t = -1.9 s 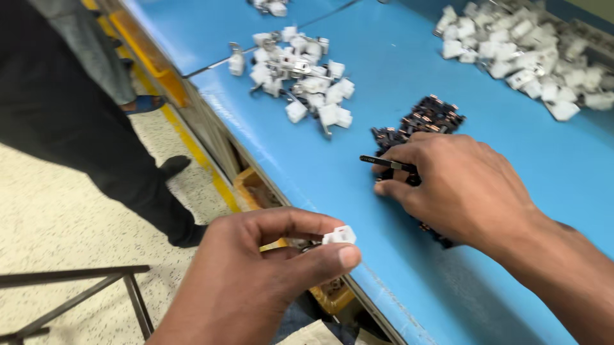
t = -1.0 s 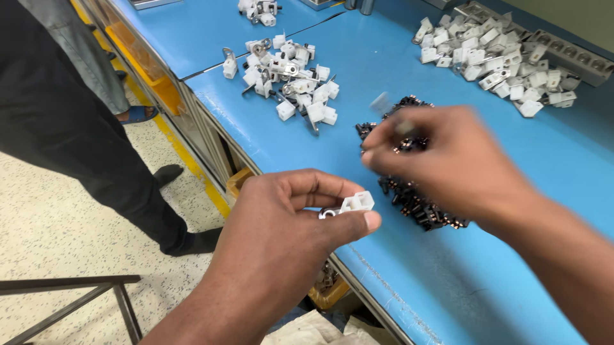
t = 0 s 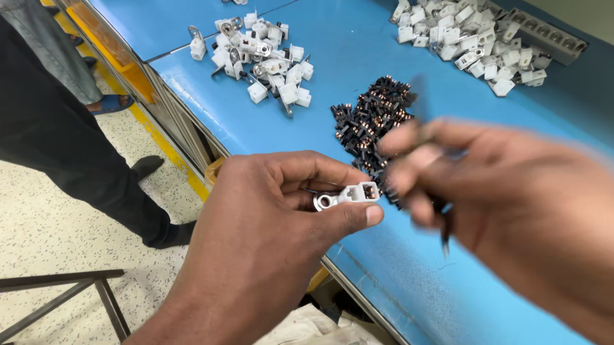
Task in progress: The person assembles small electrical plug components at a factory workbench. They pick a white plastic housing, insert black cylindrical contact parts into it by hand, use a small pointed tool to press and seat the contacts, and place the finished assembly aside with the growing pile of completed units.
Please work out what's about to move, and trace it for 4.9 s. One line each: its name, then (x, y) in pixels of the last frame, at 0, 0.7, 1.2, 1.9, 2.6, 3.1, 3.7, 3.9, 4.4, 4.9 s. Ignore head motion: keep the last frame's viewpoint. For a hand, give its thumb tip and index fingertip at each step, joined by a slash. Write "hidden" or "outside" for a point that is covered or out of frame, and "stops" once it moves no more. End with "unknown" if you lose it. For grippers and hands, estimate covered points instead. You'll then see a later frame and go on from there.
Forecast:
black metal tweezers: (434, 172) (528, 105) (541, 79) (409, 182) (449, 159) (500, 124) (518, 126) (539, 106) (524, 129) (527, 138)
white plug housing with metal tab: (353, 195) (390, 197) (502, 90) hidden hidden hidden hidden hidden hidden hidden
white plug housing with metal tab: (288, 94) (288, 94) (276, 93) (335, 228) (375, 195) (400, 199) (416, 185) (417, 182) (430, 159) (416, 168)
small black and copper contact: hidden hidden hidden hidden (391, 197) (414, 200) (425, 191) (426, 188) (435, 173) (420, 178)
left hand: (381, 211)/(366, 192) (409, 219)/(387, 204) (290, 108)/(282, 83) (356, 241)/(339, 232) (387, 217)/(382, 204) (422, 227)/(397, 218) (440, 214)/(414, 202) (437, 214)/(409, 199) (443, 191)/(418, 177) (428, 200)/(410, 185)
right hand: (411, 153)/(402, 148) (496, 131)/(489, 117) (500, 93)/(521, 91) (390, 215)/(385, 197) (423, 196)/(421, 195) (521, 104)/(503, 98) (556, 86)/(509, 78) (522, 119)/(486, 107) (576, 86)/(543, 84) (517, 108)/(501, 110)

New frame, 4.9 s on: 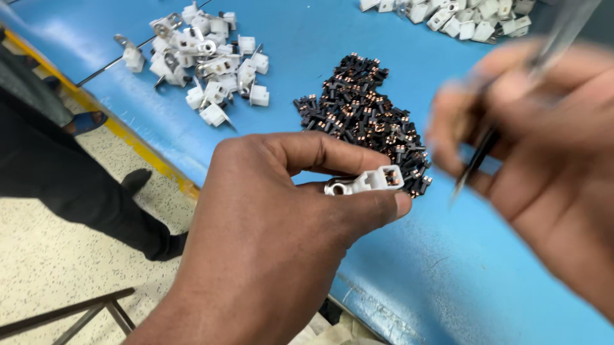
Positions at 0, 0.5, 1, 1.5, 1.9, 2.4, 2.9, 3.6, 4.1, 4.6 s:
black metal tweezers: (508, 110) (497, 85) (494, 75) (446, 124) (479, 82) (474, 87) (509, 21) (379, 173) (342, 140) (438, 113)
white plug housing with metal tab: (372, 181) (374, 186) (377, 151) (366, 164) (350, 174) (365, 174) (484, 36) (484, 45) stops
white plug housing with metal tab: hidden hidden hidden hidden hidden hidden (249, 113) (311, 215) (300, 231) (333, 187)
small black and copper contact: (391, 176) (401, 178) (395, 153) (387, 162) (384, 160) (394, 168) hidden hidden hidden hidden
left hand: (402, 202)/(384, 183) (410, 206)/(378, 195) (410, 172)/(396, 161) (390, 189)/(369, 171) (397, 188)/(365, 177) (402, 195)/(376, 181) (264, 125)/(262, 117) (331, 230)/(324, 207) (310, 253)/(301, 239) (349, 199)/(342, 198)
right hand: (493, 77)/(476, 79) (507, 77)/(461, 84) (550, 27)/(503, 36) (440, 130)/(419, 137) outside outside/(419, 16) (476, 51)/(489, 45) (360, 197)/(376, 219) (345, 176)/(347, 159) (358, 153)/(360, 128)

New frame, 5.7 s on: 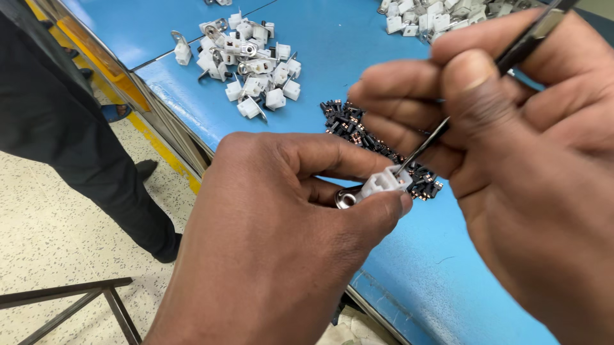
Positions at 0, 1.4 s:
black metal tweezers: (494, 72) (358, 107)
left hand: (405, 198)/(393, 197) (320, 223)/(305, 210)
right hand: (466, 35)/(445, 32) (347, 142)/(358, 141)

